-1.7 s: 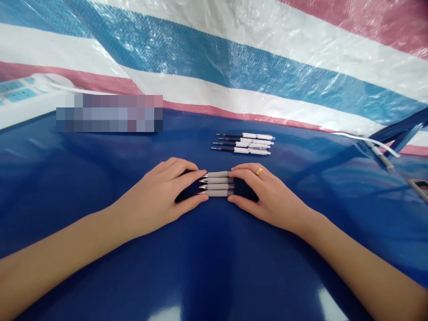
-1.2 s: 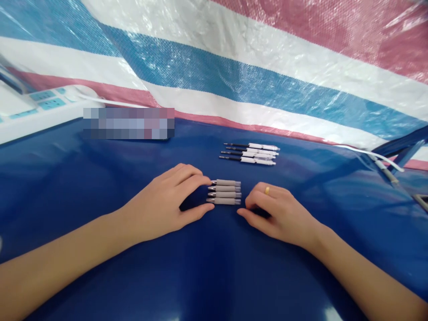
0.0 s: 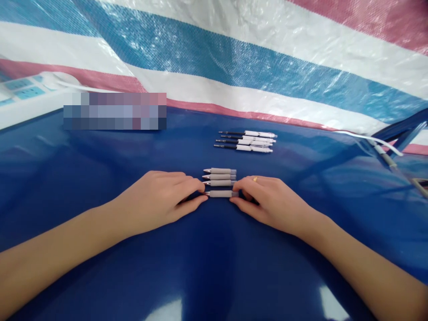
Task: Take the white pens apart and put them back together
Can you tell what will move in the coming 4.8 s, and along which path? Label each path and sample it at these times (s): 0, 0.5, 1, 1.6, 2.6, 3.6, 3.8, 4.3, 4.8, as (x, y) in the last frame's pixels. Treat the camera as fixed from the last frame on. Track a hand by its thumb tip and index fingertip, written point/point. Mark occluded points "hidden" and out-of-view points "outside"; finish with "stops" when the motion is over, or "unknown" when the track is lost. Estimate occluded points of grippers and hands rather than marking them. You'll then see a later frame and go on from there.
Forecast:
gray pen grip barrel: (221, 193) (212, 214) (199, 210) (214, 207) (216, 210) (215, 206) stops
left hand: (204, 198)/(201, 195) (206, 218)/(220, 215) (206, 211)/(204, 216) (215, 213)/(205, 207) (212, 215)/(194, 221) (211, 211)/(193, 216) (210, 211)/(193, 218) (212, 209)/(195, 216) (208, 208)/(196, 217)
right hand: (234, 201)/(235, 198) (232, 214)/(227, 212) (229, 225)/(227, 209) (229, 210)/(236, 216) (233, 212)/(235, 216) (226, 211)/(226, 211) (229, 209)/(228, 208) (228, 209)/(227, 209) (234, 206)/(230, 207)

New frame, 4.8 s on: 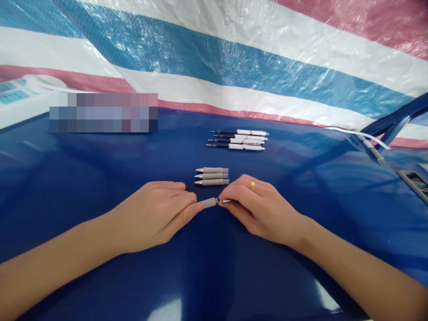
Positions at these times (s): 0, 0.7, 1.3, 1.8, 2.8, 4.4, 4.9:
gray pen grip barrel: (207, 203) (200, 196) (201, 198) (201, 195) (193, 194) hidden (181, 186)
gray pen grip barrel: (212, 182) (212, 182) (212, 182) (212, 182) (219, 190) (211, 209) (210, 207)
small metal pen tip: (225, 202) (232, 175) hidden hidden (247, 164) stops
left hand: (198, 208)/(188, 217) (196, 201)/(203, 200) (198, 203)/(204, 200) (198, 201)/(193, 204) (193, 198)/(190, 201) unknown
right hand: (224, 204)/(220, 205) (238, 179)/(223, 169) (248, 172)/(244, 170) (234, 183)/(228, 175) (231, 197)/(223, 194) (218, 215)/(232, 218) (217, 216)/(225, 210)

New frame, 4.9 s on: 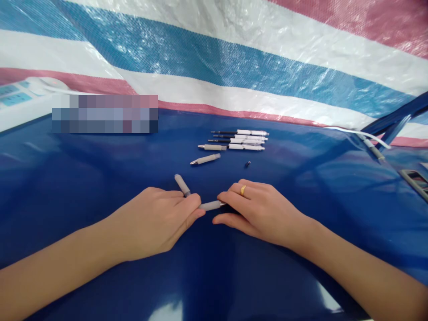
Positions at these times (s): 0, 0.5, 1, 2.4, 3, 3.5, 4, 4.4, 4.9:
gray pen grip barrel: (183, 185) (181, 184) (182, 184) (176, 184) (177, 183) (177, 184) (177, 182) (180, 188) (197, 192)
gray pen grip barrel: (211, 206) (209, 205) (209, 206) (209, 208) (208, 209) (208, 209) (209, 206) (219, 185) (224, 192)
small metal pen tip: hidden hidden (225, 207) (252, 157) hidden hidden (245, 173) stops
left hand: (200, 212)/(188, 218) (196, 210)/(187, 215) (197, 210)/(188, 214) (196, 211)/(196, 208) (196, 214)/(196, 210) (197, 213)/(197, 209) (200, 212)/(200, 206) (189, 190)/(186, 186) (196, 196)/(206, 178)
right hand: (218, 215)/(226, 210) (219, 212)/(221, 205) (224, 204)/(221, 206) (253, 162)/(245, 158) (240, 178)/(234, 176) (240, 179)/(235, 174) (217, 224)/(212, 208) (231, 192)/(226, 186) (237, 197)/(225, 190)

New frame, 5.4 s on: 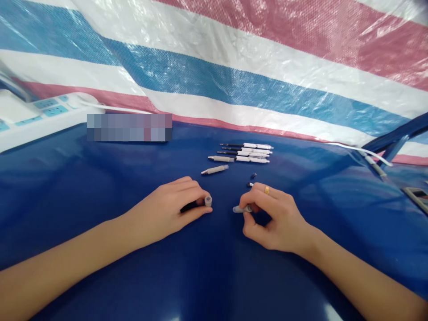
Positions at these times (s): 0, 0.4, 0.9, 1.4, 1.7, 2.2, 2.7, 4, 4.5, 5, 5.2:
gray pen grip barrel: (242, 209) (233, 207) (233, 202) stops
gray pen grip barrel: (215, 169) (215, 169) (215, 169) (217, 169) (215, 169) (232, 177) hidden (273, 207) (223, 242) (220, 234) (217, 228)
left hand: (210, 208)/(209, 206) (209, 209)/(199, 212) (201, 225)/(203, 201) (200, 193)/(211, 182) (200, 192)/(206, 187) (199, 190)/(213, 180) (196, 193)/(215, 184) unknown
right hand: (252, 214)/(243, 214) (236, 217)/(227, 213) (230, 216)/(226, 195) (231, 219)/(232, 196) (231, 218)/(231, 196) (231, 217)/(229, 196) (230, 217)/(227, 194) (268, 218)/(279, 225) (227, 257)/(242, 245) (227, 241)/(236, 236) (225, 239)/(237, 234)

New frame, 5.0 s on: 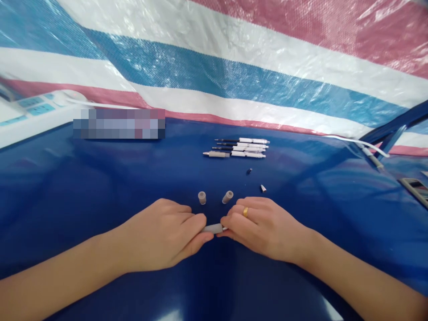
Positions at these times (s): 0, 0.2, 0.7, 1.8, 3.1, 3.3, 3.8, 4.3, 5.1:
gray pen grip barrel: (213, 229) (210, 224) (210, 223) (202, 242) (198, 183) stops
small metal pen tip: (263, 188) (263, 188) (263, 188) (263, 188) (263, 188) (263, 188) (257, 188) (245, 174) (242, 177)
small metal pen tip: hidden hidden (224, 222) (237, 207) (238, 182) stops
left hand: (207, 231)/(191, 238) (205, 227)/(190, 233) (203, 229)/(188, 233) (190, 242)/(188, 248) (197, 190)/(200, 190) (195, 192)/(199, 192) (197, 193)/(200, 190) stops
right hand: (220, 236)/(231, 231) (218, 234)/(232, 228) (221, 229)/(225, 226) (235, 212)/(227, 198) (241, 185)/(235, 178) (266, 163)/(258, 161) (259, 189)/(259, 194) (249, 181)/(243, 175) (247, 182)/(240, 178)

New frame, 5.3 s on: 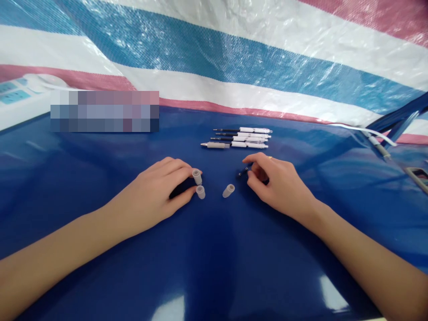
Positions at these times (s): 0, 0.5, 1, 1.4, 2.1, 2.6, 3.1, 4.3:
left hand: (196, 188)/(198, 182) (196, 190)/(199, 182) (195, 189)/(198, 182) (194, 190)/(198, 182) (195, 190)/(198, 184) (185, 183)/(201, 176) (180, 178)/(198, 171) (199, 150)/(201, 153)
right hand: (252, 174)/(244, 166) (250, 164)/(246, 151) (258, 163)/(249, 149) (258, 165)/(250, 149) (257, 161)/(251, 146) (262, 157)/(253, 149) (256, 160)/(248, 158) (262, 158)/(247, 156)

